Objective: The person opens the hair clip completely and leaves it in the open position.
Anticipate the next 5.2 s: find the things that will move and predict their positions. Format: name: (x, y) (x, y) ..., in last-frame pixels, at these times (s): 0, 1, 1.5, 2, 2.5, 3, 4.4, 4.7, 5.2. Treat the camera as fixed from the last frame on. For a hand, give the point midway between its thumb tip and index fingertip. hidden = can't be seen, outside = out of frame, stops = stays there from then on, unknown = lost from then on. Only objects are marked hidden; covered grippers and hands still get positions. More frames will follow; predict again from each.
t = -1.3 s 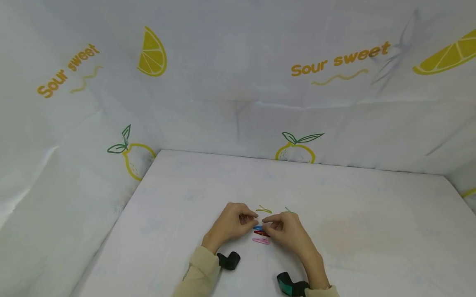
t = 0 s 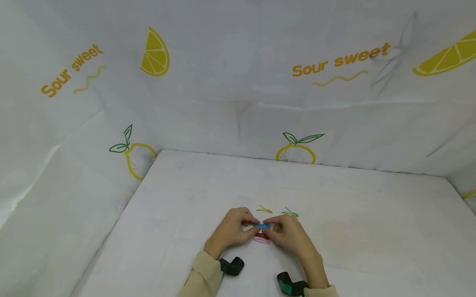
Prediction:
blue hair clip: (263, 226) (264, 217) (264, 214) (261, 213) (261, 213) (261, 213) (262, 213) (263, 213) (254, 212)
left hand: (266, 228) (267, 220) stops
right hand: (269, 228) (267, 222) (267, 217) (267, 217) (267, 216) (266, 216) (265, 215) (266, 215) (269, 219)

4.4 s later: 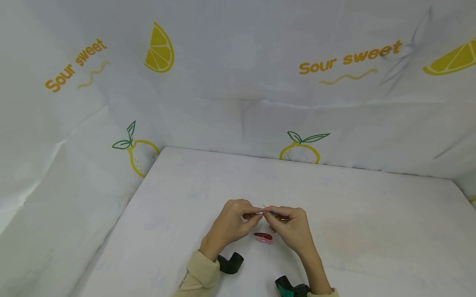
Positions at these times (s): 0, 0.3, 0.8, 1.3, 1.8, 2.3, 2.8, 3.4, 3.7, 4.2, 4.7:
blue hair clip: (266, 213) (266, 212) (257, 212) (248, 211) (249, 215) (254, 212) (264, 216) stops
left hand: (269, 215) (270, 216) (268, 216) (249, 211) (252, 210) (255, 213) (268, 219) (269, 221) (266, 220) (262, 228) (264, 235)
right hand: (269, 215) (270, 215) (272, 219) (270, 223) (256, 221) (263, 217) (274, 219) (277, 222) (278, 222) (273, 229) (269, 233)

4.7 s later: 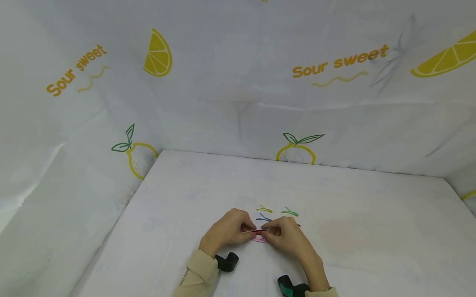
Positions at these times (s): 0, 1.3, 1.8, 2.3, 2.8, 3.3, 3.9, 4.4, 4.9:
red hair clip: (258, 231) (258, 224) (259, 214) (259, 214) (259, 213) (259, 213) (259, 213) (255, 214) (248, 211)
left hand: (261, 234) (263, 228) (264, 219) (265, 218) (265, 217) (266, 216) (265, 217) (261, 217) (252, 213)
right hand: (266, 233) (263, 228) (265, 218) (265, 217) (265, 216) (266, 216) (265, 216) (265, 217) (257, 216)

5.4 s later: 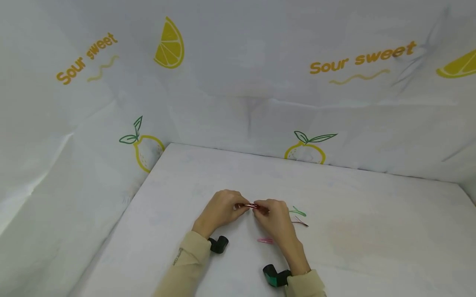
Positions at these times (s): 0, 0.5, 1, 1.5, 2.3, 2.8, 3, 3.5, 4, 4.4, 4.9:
pink hair clip: (265, 241) (265, 241) (265, 241) (265, 241) (265, 241) (266, 241) (265, 240) (268, 231) (265, 216) (260, 214) (259, 214)
left hand: (255, 208) (253, 207) (254, 207) (253, 208) (262, 230) (269, 242) (271, 243) (272, 233) (269, 219) stops
right hand: (260, 209) (258, 208) (258, 208) (258, 208) (268, 231) (273, 245) (272, 244) (270, 234) (268, 219) (265, 217) (265, 216)

